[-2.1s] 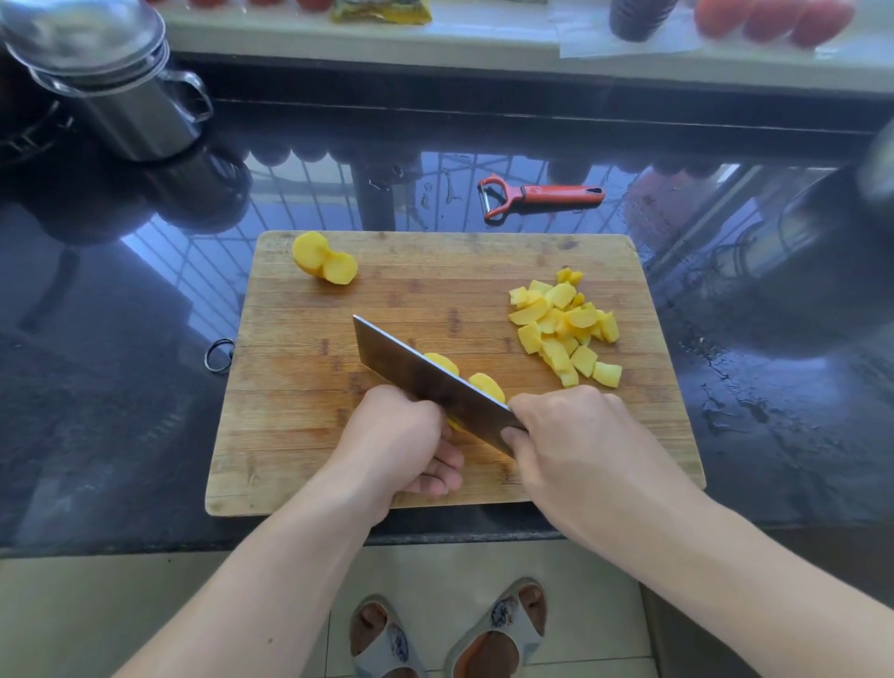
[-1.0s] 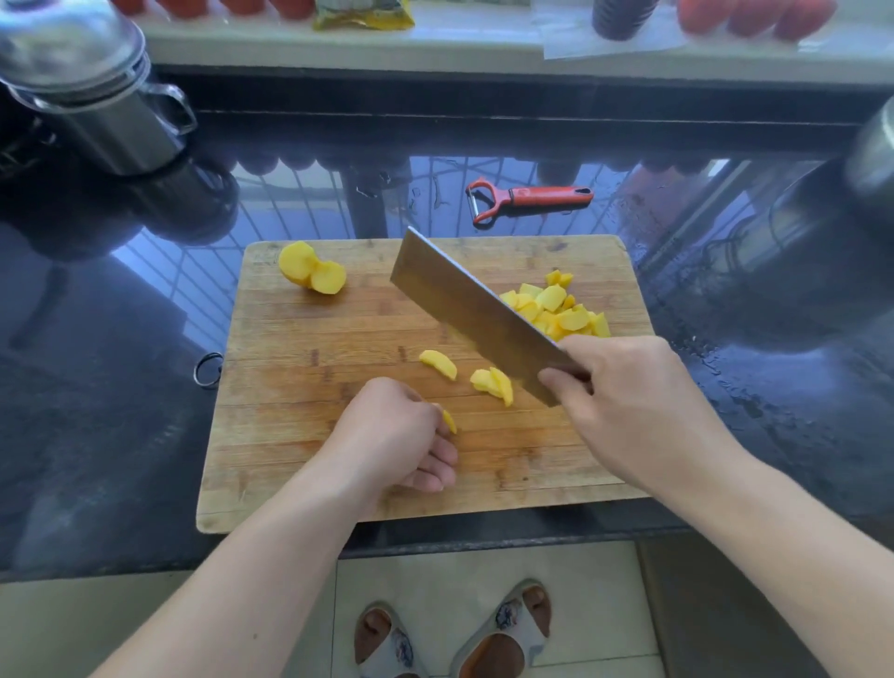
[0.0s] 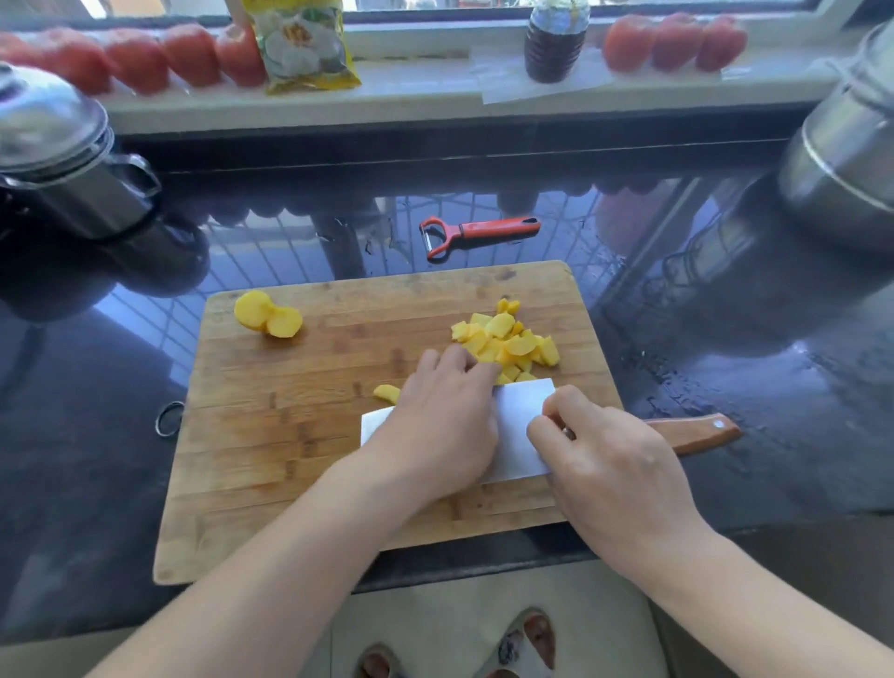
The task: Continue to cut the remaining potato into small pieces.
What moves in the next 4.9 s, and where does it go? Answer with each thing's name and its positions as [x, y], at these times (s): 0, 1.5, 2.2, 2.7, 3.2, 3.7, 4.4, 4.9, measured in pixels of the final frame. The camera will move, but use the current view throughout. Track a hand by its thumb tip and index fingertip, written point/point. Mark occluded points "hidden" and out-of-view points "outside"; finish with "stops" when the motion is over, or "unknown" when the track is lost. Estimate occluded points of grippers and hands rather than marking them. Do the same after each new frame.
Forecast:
steel cleaver with wooden handle: [506, 431] [489, 350] [488, 339] [425, 369] [331, 407] [322, 424] [310, 416] [352, 390]
peeled potato chunk, tapered: [254, 309] hidden [314, 362] [335, 424] [322, 446] [317, 434] [319, 433] [258, 404]
peeled potato chunk, round: [284, 323] hidden [335, 361] [364, 411] [332, 412] [331, 417] [339, 399] hidden
left hand: [484, 389]/[493, 364] [272, 342]/[310, 299] [308, 378]/[309, 335] [359, 440]/[336, 398] [318, 429]/[314, 428] [333, 445]/[311, 427] [335, 445]/[308, 423] [265, 413]/[255, 380]
right hand: [595, 422]/[567, 450] [534, 403]/[543, 433] [516, 389]/[505, 408] [465, 423]/[467, 454] [384, 474]/[379, 476] [386, 478]/[398, 497] [398, 486]/[377, 490] [399, 429]/[412, 463]

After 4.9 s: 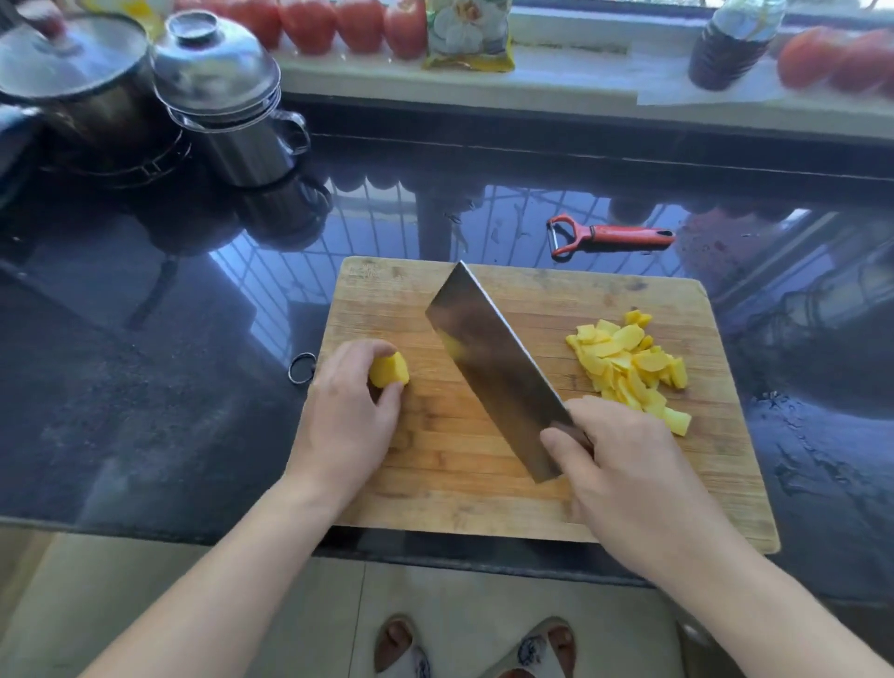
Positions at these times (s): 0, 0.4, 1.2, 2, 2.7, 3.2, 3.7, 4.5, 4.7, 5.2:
steel cleaver with wooden handle: [506, 377] [609, 363] [686, 357] [635, 369] [542, 389] [542, 389] [558, 402] [544, 400] [559, 404] [537, 382]
peeled potato chunk, round: hidden hidden [543, 343] [503, 414] [526, 422] [526, 413] stops
left hand: [396, 381]/[391, 348] [514, 357]/[522, 346] [567, 345]/[573, 337] [544, 421]/[485, 388] [514, 439]/[514, 426] [508, 429]/[511, 430] [502, 432]/[519, 420] [504, 431]/[515, 419] stops
right hand: [548, 425]/[563, 461] [644, 411]/[625, 426] [709, 397]/[687, 404] [679, 406]/[701, 443] [609, 445]/[629, 474] [614, 449]/[630, 472] [623, 460]/[650, 484] [608, 461]/[629, 486] [624, 459]/[656, 486] [595, 437]/[616, 471]

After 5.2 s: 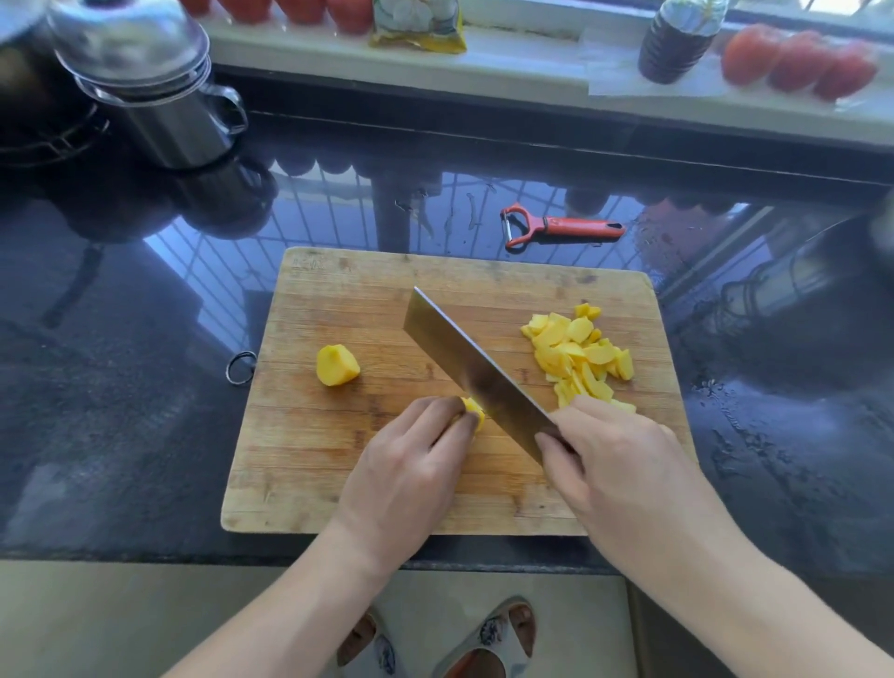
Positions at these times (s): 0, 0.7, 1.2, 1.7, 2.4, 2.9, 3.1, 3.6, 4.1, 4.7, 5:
steel cleaver with wooden handle: [483, 380] [463, 376] [476, 401] [444, 369] [472, 406] [467, 392] [462, 372] [473, 406] [471, 378] [479, 411] [443, 374]
peeled potato chunk, round: [474, 411] [474, 416] [470, 411] [469, 419] [470, 420] [470, 421] [471, 422] [472, 425] stops
left hand: [454, 428]/[463, 419] [451, 428]/[467, 420] [449, 428]/[460, 433] [447, 425]/[458, 433] [446, 430]/[458, 437] [443, 425]/[453, 438] stops
right hand: [540, 435]/[560, 467] [507, 425]/[532, 449] [541, 467]/[563, 493] [491, 414]/[518, 440] [546, 472]/[570, 495] [518, 441]/[536, 465] [516, 422]/[544, 451] [532, 460]/[552, 489] [522, 429]/[556, 464] [532, 459]/[557, 489] [497, 419]/[526, 446]

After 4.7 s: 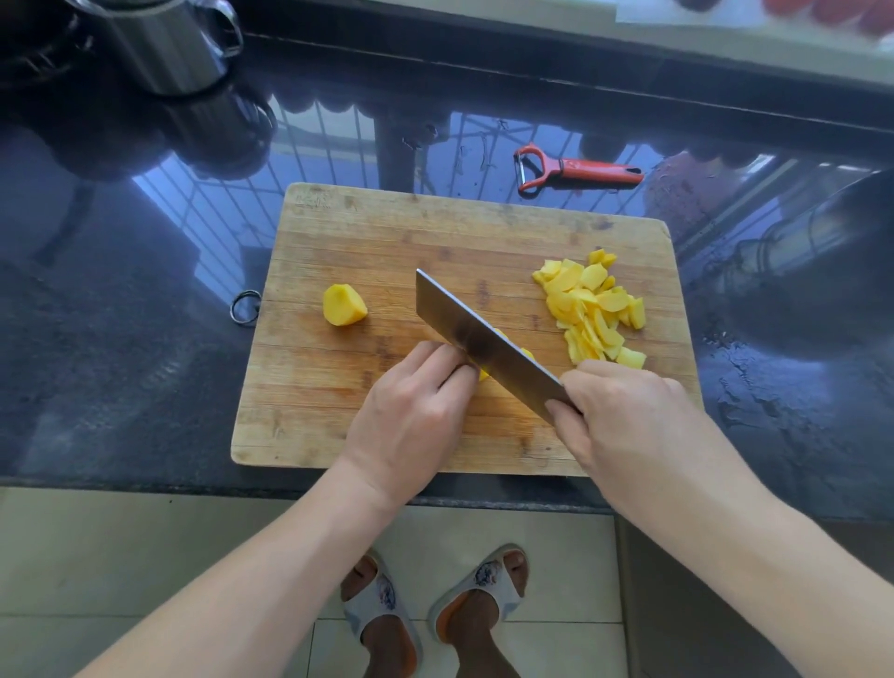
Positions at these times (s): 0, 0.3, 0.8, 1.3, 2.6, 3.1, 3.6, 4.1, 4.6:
steel cleaver with wooden handle: [492, 351] [456, 311] [475, 342] [448, 314] [537, 323] [568, 316] [509, 350] [495, 353] [491, 337]
left hand: [449, 369]/[461, 384] [448, 370]/[458, 386] [449, 368]/[459, 388] [445, 368]/[457, 390] [472, 380]/[472, 374] [467, 374]/[475, 370] [465, 388]/[476, 371] [464, 384]/[474, 373] [462, 386]/[468, 375]
right hand: [544, 399]/[569, 427] [509, 358]/[540, 384] [536, 399]/[561, 429] [499, 360]/[525, 386] [568, 376]/[601, 419] [607, 366]/[647, 393] [559, 407]/[599, 441] [535, 420]/[555, 451] [522, 408]/[551, 448]

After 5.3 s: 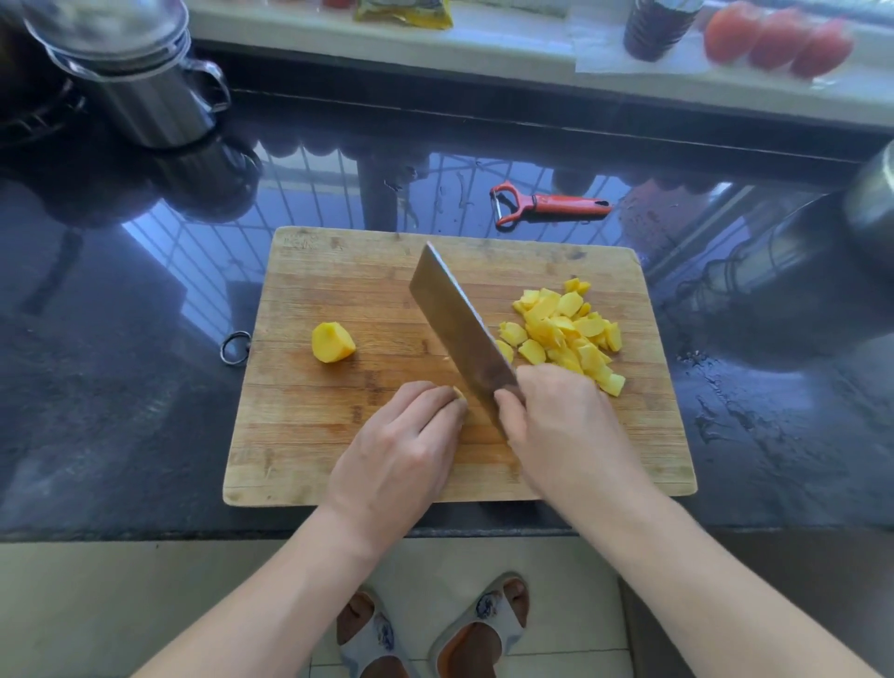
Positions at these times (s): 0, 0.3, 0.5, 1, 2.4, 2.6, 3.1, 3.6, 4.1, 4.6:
steel cleaver with wooden handle: [467, 337] [559, 352] [538, 395] [611, 402] [567, 376] [579, 361] [544, 357] [526, 320] [516, 369] [531, 364]
peeled potato chunk, tapered: [331, 343] [331, 343] [331, 343] [331, 343] [343, 349] [385, 378] [401, 423] [423, 392] [424, 397] [404, 387]
peeled potato chunk, round: [460, 396] [467, 400] [491, 371] hidden hidden hidden hidden hidden hidden hidden
bunch of thin potato slices: hidden [512, 403] [545, 370] hidden hidden hidden hidden hidden hidden hidden
left hand: [446, 414]/[453, 401] [380, 390]/[403, 376] [422, 402]/[462, 387] [589, 402]/[567, 357] [341, 365]/[360, 321] [384, 384]/[389, 353] [403, 422]/[397, 405] [430, 400]/[422, 366] [421, 399]/[431, 380] [384, 386]/[385, 368]
right hand: [498, 382]/[516, 409] [627, 404]/[622, 405] [652, 420]/[645, 424] [675, 419]/[650, 431] [635, 422]/[625, 417] [651, 407]/[644, 404] [592, 397]/[589, 404] [567, 373]/[553, 378] [562, 416]/[562, 437] [577, 412]/[578, 436]

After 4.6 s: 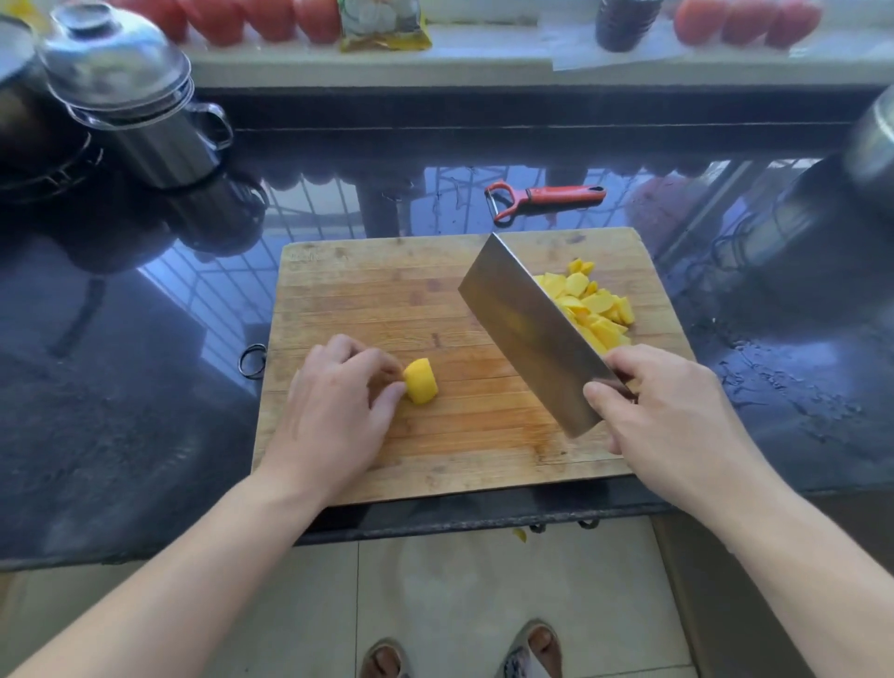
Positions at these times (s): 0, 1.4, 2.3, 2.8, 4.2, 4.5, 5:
steel cleaver with wooden handle: [542, 337] [439, 338] [444, 353] [449, 361] [435, 356] [414, 330] [452, 346]
peeled potato chunk, tapered: [419, 380] [454, 391] [457, 389] [451, 393] [451, 400] [449, 398] [438, 392]
left hand: [399, 380]/[399, 362] [441, 389]/[443, 394] [431, 395]/[443, 399] [424, 399]/[438, 401] [421, 402]/[435, 412] [421, 396]/[433, 409] [430, 398]/[433, 380]
right hand: [594, 379]/[599, 402] [510, 388]/[509, 396] [513, 399]/[511, 411] [529, 426]/[533, 442] [508, 400]/[500, 419] [482, 378]/[486, 389] [509, 382]/[536, 407]

